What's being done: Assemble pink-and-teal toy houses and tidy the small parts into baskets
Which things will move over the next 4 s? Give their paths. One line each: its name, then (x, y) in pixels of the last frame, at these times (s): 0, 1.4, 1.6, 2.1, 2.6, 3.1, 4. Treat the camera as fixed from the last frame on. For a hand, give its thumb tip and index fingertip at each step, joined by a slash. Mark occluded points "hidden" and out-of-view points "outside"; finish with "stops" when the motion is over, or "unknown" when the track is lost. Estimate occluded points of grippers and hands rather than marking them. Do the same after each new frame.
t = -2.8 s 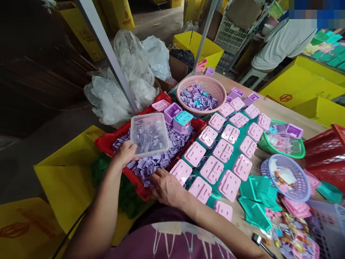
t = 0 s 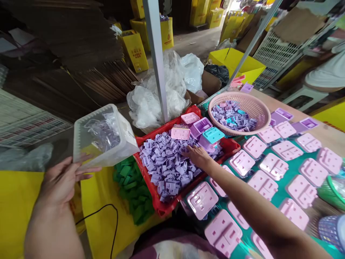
clear plastic tub: (103, 138) (167, 148) (165, 152) stops
pink-and-teal toy house: outside outside outside outside outside outside (270, 256)
left hand: (88, 158)/(90, 155) (177, 162)/(178, 153) (209, 162)/(209, 152) (210, 145)/(206, 140) outside/(266, 255) (243, 258)/(253, 250) outside
right hand: (187, 153)/(181, 154) (190, 185)/(187, 186) (195, 199)/(190, 198) (260, 240)/(246, 231) unknown

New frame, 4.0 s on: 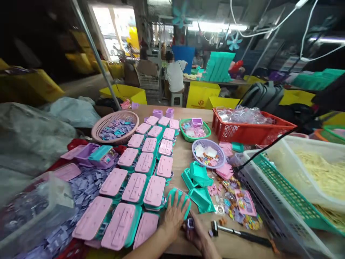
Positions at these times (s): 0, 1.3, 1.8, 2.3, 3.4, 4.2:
pink-and-teal toy house: (178, 201) (146, 235) (149, 229) stops
left hand: (180, 209)/(190, 199) (154, 254)/(140, 244) outside (183, 233)/(185, 229) outside (243, 188)/(238, 186)
right hand: (189, 204)/(186, 217) (158, 233)/(158, 215) (163, 232)/(162, 228) outside/(177, 233) outside outside

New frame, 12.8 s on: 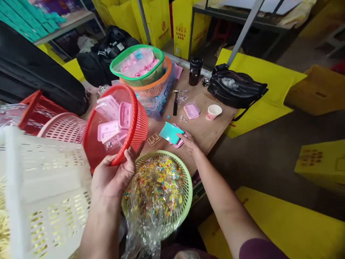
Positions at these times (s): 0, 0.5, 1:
stack of pink and teal toy parts: (172, 134) (146, 138) hidden
round red basket: (116, 126) (103, 109) (113, 105)
left hand: (120, 159)/(128, 143) (113, 159)/(121, 139) (114, 144)/(124, 129)
right hand: (177, 134)/(177, 132) (147, 133)/(150, 135) unknown

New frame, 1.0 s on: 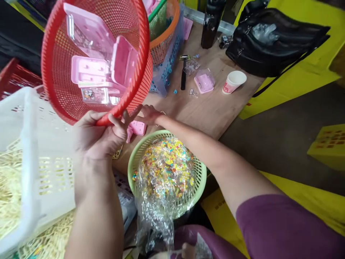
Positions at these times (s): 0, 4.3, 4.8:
round red basket: (97, 61) hidden outside

